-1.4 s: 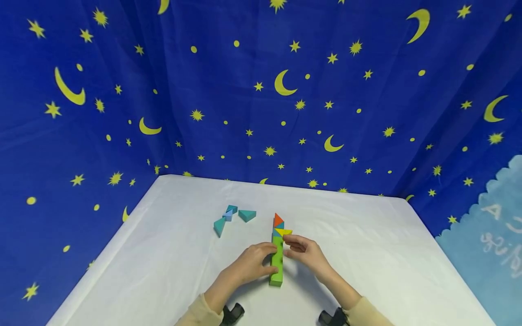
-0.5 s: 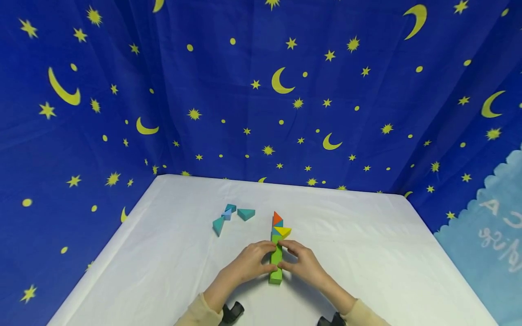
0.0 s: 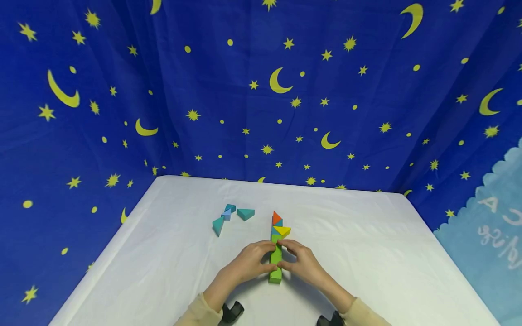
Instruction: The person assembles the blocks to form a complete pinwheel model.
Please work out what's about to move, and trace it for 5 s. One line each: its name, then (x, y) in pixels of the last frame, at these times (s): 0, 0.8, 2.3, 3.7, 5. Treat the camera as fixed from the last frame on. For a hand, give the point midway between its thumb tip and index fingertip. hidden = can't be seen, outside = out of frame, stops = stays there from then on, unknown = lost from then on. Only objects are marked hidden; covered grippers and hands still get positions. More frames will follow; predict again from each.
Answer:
small dark teal triangular block: (231, 208) (231, 208) (231, 207) (239, 201) (263, 221)
left hand: (275, 257) (228, 207) (226, 208) (237, 201) (261, 220)

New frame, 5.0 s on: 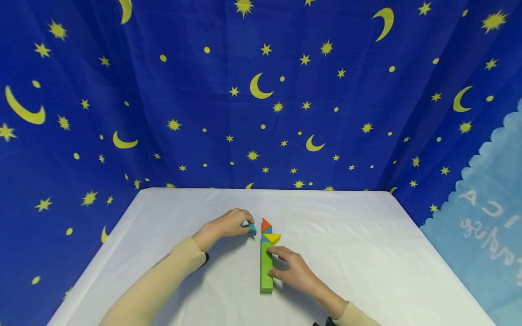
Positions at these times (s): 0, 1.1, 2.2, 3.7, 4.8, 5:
left hand: (250, 228) (255, 229) (258, 230) (236, 213) (233, 223) (233, 224)

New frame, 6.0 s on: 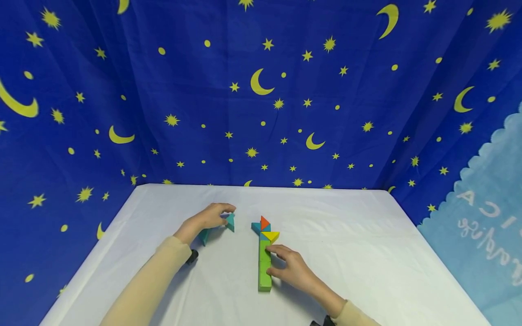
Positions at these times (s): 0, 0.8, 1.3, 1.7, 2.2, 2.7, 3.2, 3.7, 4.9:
teal triangular block: (231, 222) (234, 220) (234, 219) (233, 224) (232, 221) (232, 218) (241, 220) (249, 228) (251, 230)
left hand: (230, 216) (230, 220) (230, 218) (229, 218) (229, 215) (229, 218) (239, 221) (246, 228) (249, 229)

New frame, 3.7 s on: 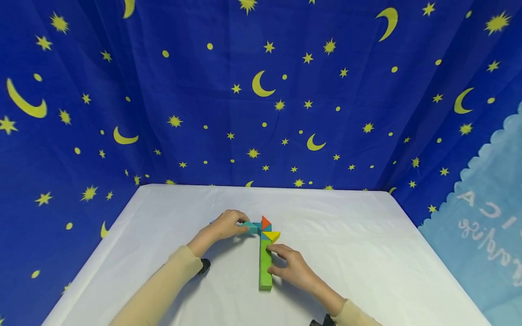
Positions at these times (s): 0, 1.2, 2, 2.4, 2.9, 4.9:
light blue triangular block: hidden (217, 221) (217, 221) (217, 221) (217, 221) (228, 228)
left hand: (247, 228) (250, 228) (252, 229) (242, 214) (217, 214) (226, 228)

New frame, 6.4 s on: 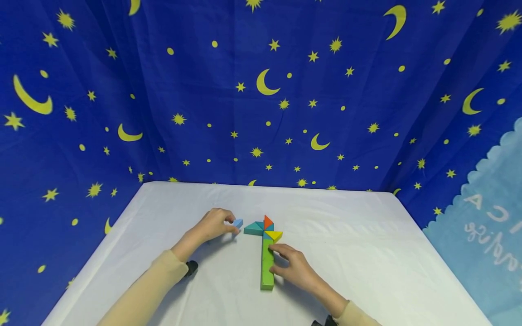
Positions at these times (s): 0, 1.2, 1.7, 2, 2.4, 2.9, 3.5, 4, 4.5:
light blue triangular block: (237, 223) (254, 242) (255, 242) (258, 238) stops
left hand: (235, 229) (251, 245) (251, 244) (253, 240) (255, 239) (255, 237) (254, 236) (241, 225) (208, 230)

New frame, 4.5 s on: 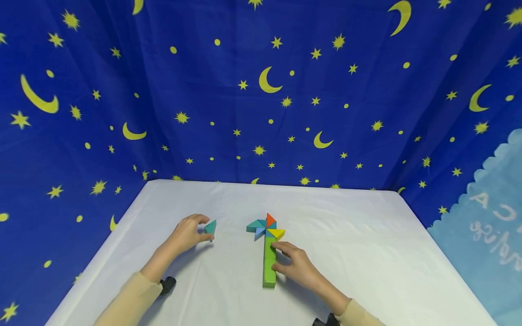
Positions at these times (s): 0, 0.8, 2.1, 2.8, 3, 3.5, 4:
teal triangular block: (210, 228) (211, 224) (256, 237) (258, 248) (259, 249) (258, 250) hidden
left hand: (210, 228) (209, 228) (254, 242) (257, 253) (256, 249) (251, 248) unknown

